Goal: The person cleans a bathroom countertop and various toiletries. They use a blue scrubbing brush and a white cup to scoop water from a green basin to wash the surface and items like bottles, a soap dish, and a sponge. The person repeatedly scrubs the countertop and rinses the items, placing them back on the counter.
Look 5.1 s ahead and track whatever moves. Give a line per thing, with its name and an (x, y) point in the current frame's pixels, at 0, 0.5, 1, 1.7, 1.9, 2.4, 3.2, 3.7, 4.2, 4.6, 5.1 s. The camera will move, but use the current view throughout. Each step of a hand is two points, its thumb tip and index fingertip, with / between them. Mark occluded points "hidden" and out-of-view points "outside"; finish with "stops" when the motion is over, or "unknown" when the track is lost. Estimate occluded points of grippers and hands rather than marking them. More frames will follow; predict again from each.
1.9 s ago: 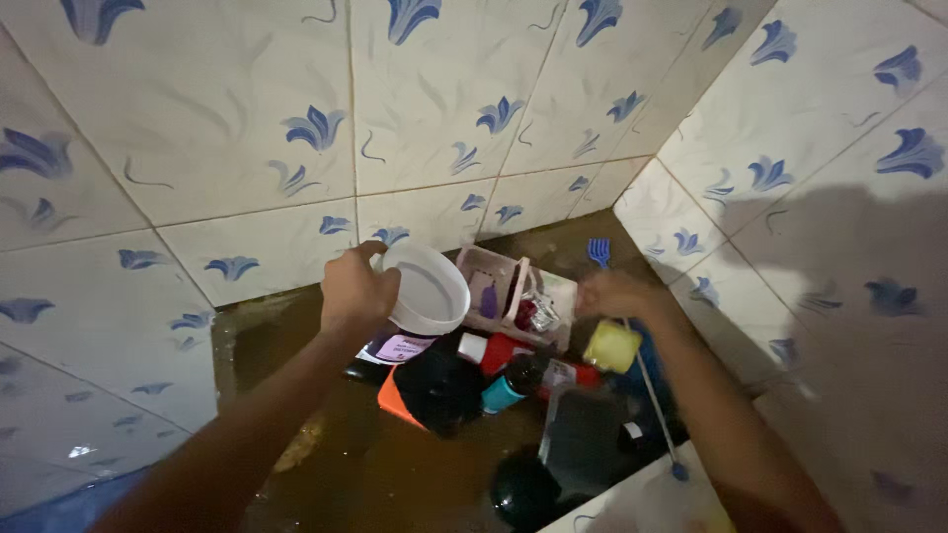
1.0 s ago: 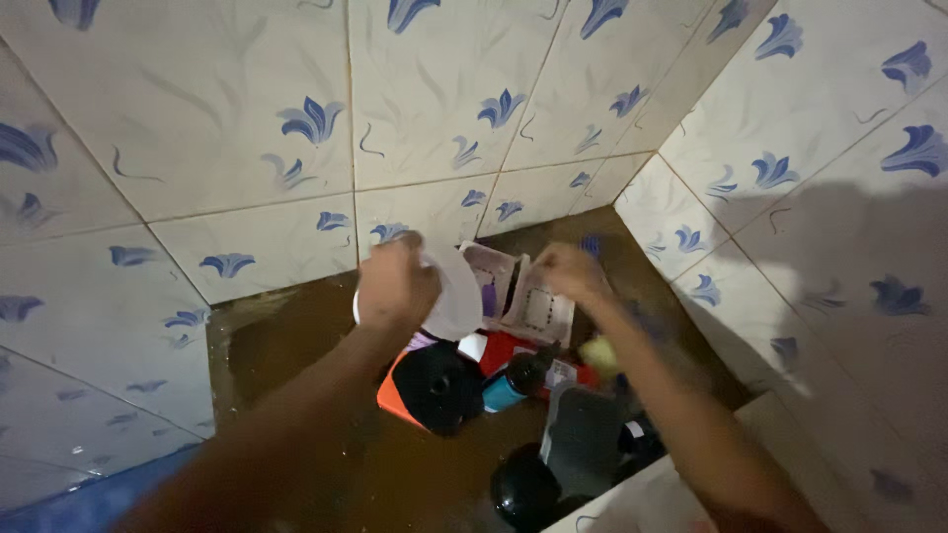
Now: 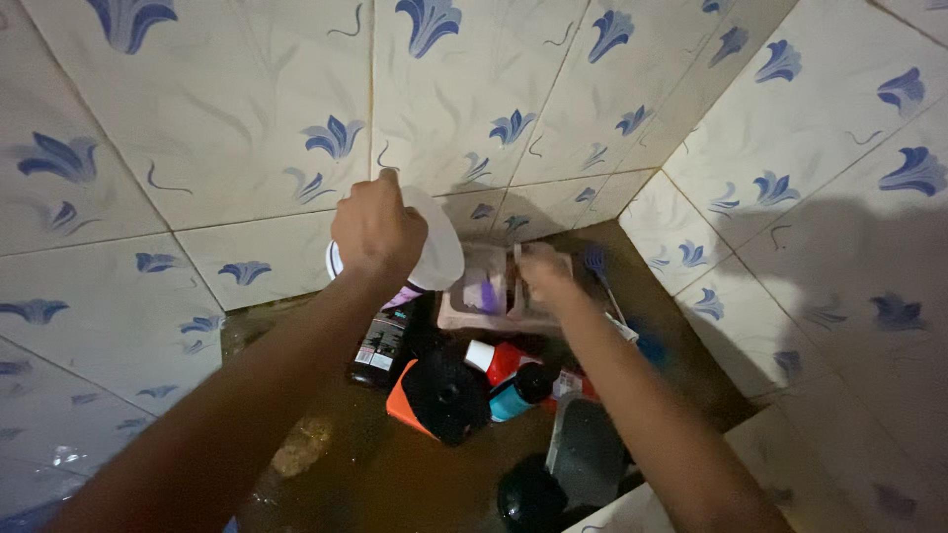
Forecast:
white plastic tub with purple label: (415, 249) (331, 303) (259, 379) (192, 274) (212, 250) (212, 299) (340, 378) (422, 358) stops
pink two-compartment soap caddy: (501, 290) (461, 235) (421, 294) (391, 370) (378, 379) (378, 371) (383, 314) (323, 374) (327, 414) (323, 391) (347, 400)
left hand: (399, 213)/(390, 199) (297, 274)/(276, 262) (254, 339)/(235, 320) (331, 241)/(328, 218) (359, 224)/(362, 207) (276, 245)/(275, 219) (339, 372)/(326, 360) (418, 427)/(421, 415) (269, 420)/(268, 411) (323, 415)/(309, 364) (322, 440)/(319, 375)
right hand: (517, 266)/(516, 251) (467, 266)/(473, 255) (416, 284)/(418, 265) (353, 350)/(355, 337) (338, 346)/(341, 320) (356, 347)/(358, 342) (402, 228)/(401, 242) (310, 322)/(311, 312) (299, 400)/(304, 390) (347, 387)/(345, 366) (403, 482)/(427, 429)

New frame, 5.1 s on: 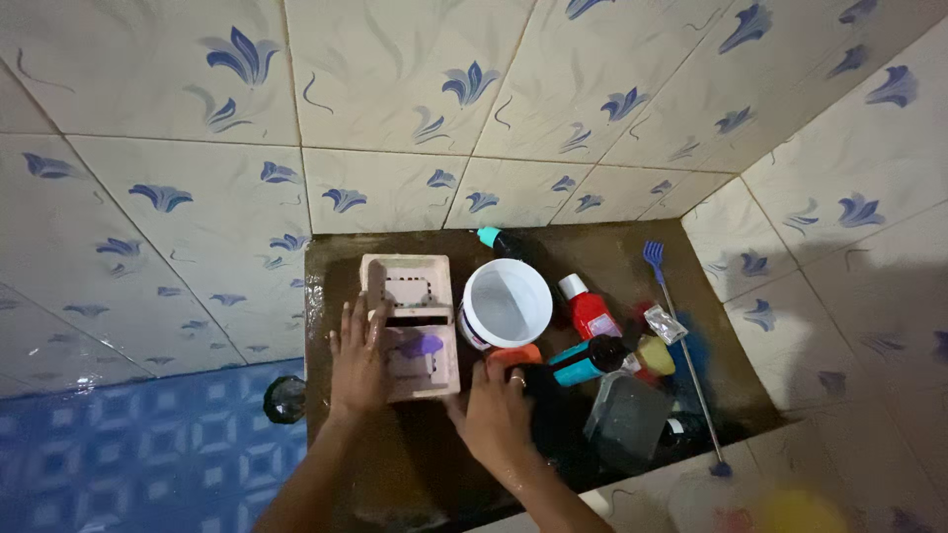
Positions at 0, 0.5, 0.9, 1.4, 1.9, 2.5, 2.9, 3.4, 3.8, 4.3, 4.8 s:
pink two-compartment soap caddy: (410, 326) (412, 331) (407, 335) (410, 340) (399, 354) (352, 365) (370, 336) (366, 344) (363, 344) (372, 344) (375, 336)
dark scouring pad: (548, 400) (571, 363) (548, 327) (420, 298) (389, 280) (362, 304) (404, 333) (414, 333) (418, 335) (467, 374) (439, 373)
left hand: (377, 359)/(385, 300) (374, 357)/(381, 307) (372, 358)/(382, 308) (366, 363)/(379, 315) (364, 357)/(366, 323) (349, 321)/(358, 316) (372, 293)/(369, 265) (379, 342)/(369, 292) (374, 344)/(368, 292) (381, 352)/(387, 290) (384, 341)/(399, 288)
right hand: (454, 407)/(481, 364) (530, 374)/(528, 330) (554, 345)/(566, 330) (449, 312)/(456, 294) (416, 322)/(415, 285) (418, 322)/(412, 288) (446, 375)/(420, 329) (447, 372)/(425, 329) (456, 375)/(440, 330) (476, 380)/(492, 347) (475, 413)/(437, 371)

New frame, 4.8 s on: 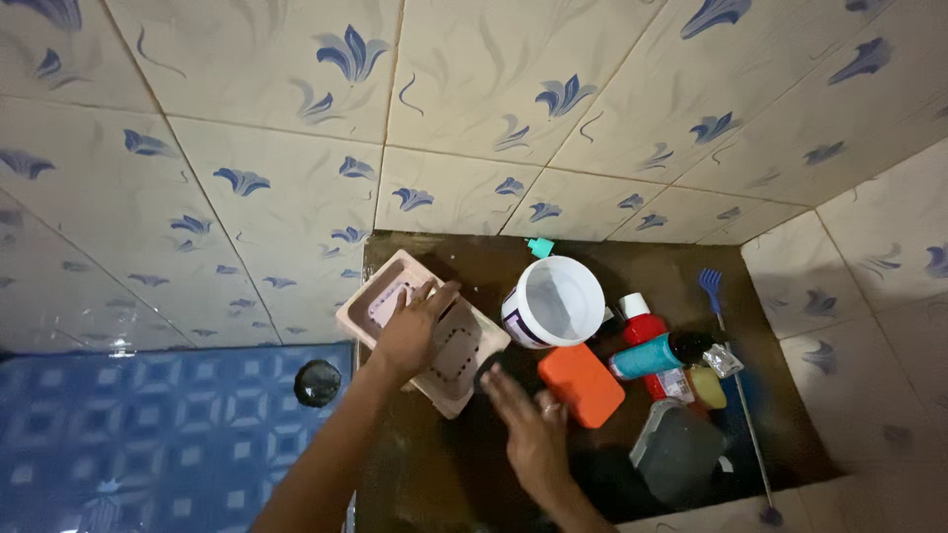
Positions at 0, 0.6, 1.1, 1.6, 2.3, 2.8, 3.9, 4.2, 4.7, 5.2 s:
white plastic tub with purple label: (555, 303) (555, 303) (555, 303) (549, 293) (509, 256) (567, 225) (553, 305) stops
pink two-compartment soap caddy: (424, 332) (425, 334) (424, 333) (417, 335) (447, 340) (455, 348) (647, 245) (605, 223) (605, 237) (601, 229)
dark scouring pad: (496, 376) (493, 385) (495, 389) (529, 428) stops
left hand: (432, 338)/(451, 286) (426, 342)/(453, 289) (431, 344)/(451, 287) (419, 336)/(443, 286) (479, 334)/(482, 310) (468, 342)/(464, 328) (580, 245)/(562, 193) (530, 232)/(528, 210) (528, 248)/(528, 228) (527, 248)/(528, 226)
right hand: (521, 420)/(486, 373) (517, 417)/(477, 378) (513, 437)/(478, 387) (559, 317)/(598, 290) (492, 279)/(480, 278) (548, 248)/(543, 247) (696, 253)/(674, 256) (695, 337)/(698, 341) (618, 431)/(642, 360) (611, 427)/(627, 383)

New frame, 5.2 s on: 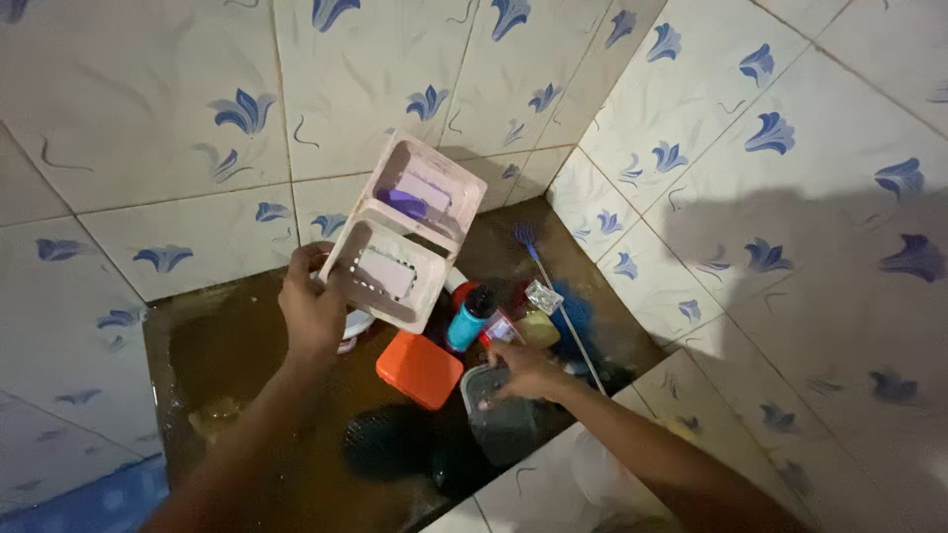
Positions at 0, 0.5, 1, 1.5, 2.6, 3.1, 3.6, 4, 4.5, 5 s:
pink two-compartment soap caddy: (403, 232) (408, 250) (438, 259) (426, 259) (406, 257) (419, 251) (430, 260) (425, 240) (425, 242) (455, 230)
orange soap box: (419, 369) (419, 369) (419, 369) (419, 369) (477, 377) (583, 247) (568, 205) stops
grey lidded plastic box: (501, 410) (558, 264) (560, 241) (559, 216) stops
metal stick with blue claw head: (567, 324) (567, 324) (567, 324) (567, 324) (567, 324) (567, 324) (567, 324) (567, 324) (586, 291) (659, 236)
left hand: (335, 272)/(330, 251) (345, 274)/(339, 259) (373, 278)/(370, 261) (366, 283)/(361, 264) (342, 288)/(334, 271) (359, 274)/(353, 257) (373, 276)/(367, 263) (370, 267)/(365, 252) (374, 263)/(368, 252) (406, 245)/(400, 235)
right hand: (489, 412)/(496, 365) (578, 268)/(591, 276) (583, 260)/(584, 260) (573, 315)/(582, 315) (495, 408)/(511, 353) (577, 267)/(629, 246) (579, 229)/(583, 226) (570, 282)/(579, 285) (579, 316)/(590, 309) (670, 256)/(663, 244)

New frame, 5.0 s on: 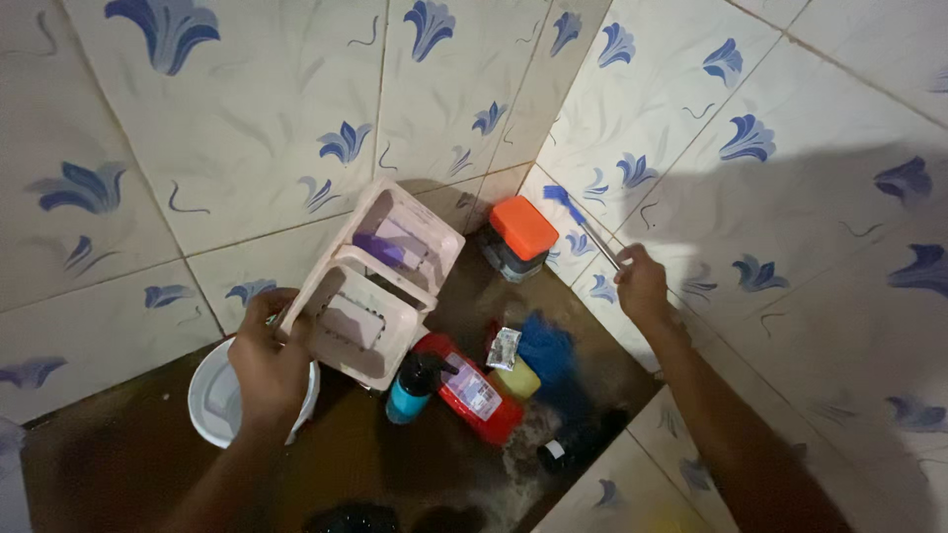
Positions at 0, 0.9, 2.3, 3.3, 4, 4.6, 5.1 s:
pink two-compartment soap caddy: (373, 284) (416, 275) (443, 265) (422, 291) stops
metal stick with blue claw head: (619, 266) (588, 300) (586, 319) stops
red bottle with white cap: (470, 391) (470, 391) (470, 391) (455, 280) (315, 450) (277, 424) (305, 456)
teal pump bottle with black top: (413, 388) (413, 388) (413, 388) (413, 388) (413, 388) (392, 381) (407, 361)
left hand: (304, 317)/(296, 302) (353, 290)/(347, 264) (388, 306)/(389, 291) (339, 317)/(344, 284) (340, 460)/(324, 371) (362, 447)/(354, 357) (394, 415)/(385, 347)
right hand: (627, 274)/(619, 261) (561, 274)/(568, 261) (457, 285)/(475, 279) (436, 274)/(467, 177) (306, 467)/(286, 370) (423, 366)/(394, 344) (417, 368)/(399, 340)

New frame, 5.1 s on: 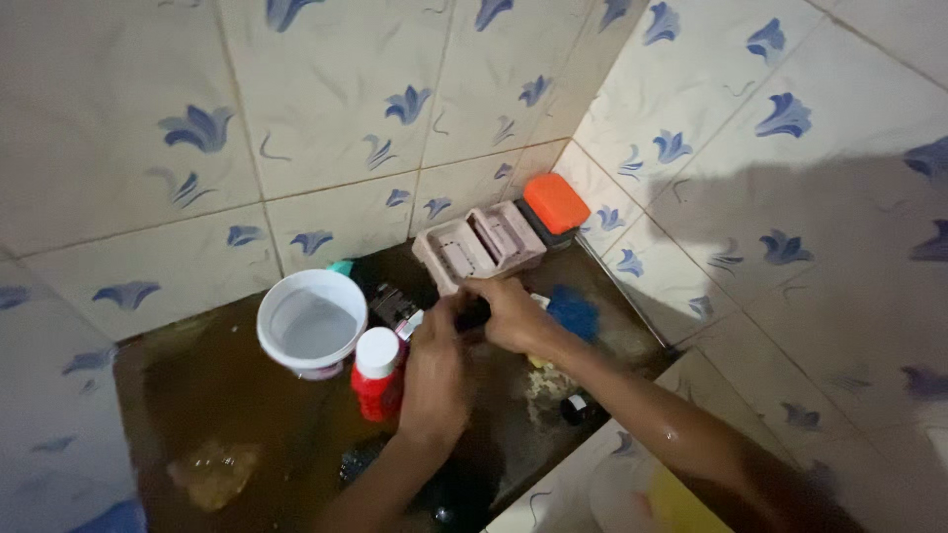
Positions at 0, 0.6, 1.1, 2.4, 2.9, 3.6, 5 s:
red bottle with white cap: (378, 376) (378, 376) (378, 376) (371, 390) (378, 367) (398, 373) (398, 373)
teal pump bottle with black top: (471, 314) (602, 246) stops
small dark bottle with white label: (582, 404) (582, 404) (582, 404) (582, 404) (582, 404) (582, 404) (564, 262)
left hand: (461, 358)/(456, 297) (520, 326)/(507, 285) (524, 341)/(516, 298) (394, 397)/(373, 369) (403, 382)/(371, 352) (552, 391)/(555, 351) (515, 369)/(503, 317)
right hand: (476, 323)/(462, 297) (604, 225)/(626, 213) (601, 218)/(626, 211) (375, 384)/(347, 359) (357, 353)/(379, 322) (635, 386)/(615, 372) (572, 245)/(584, 243)

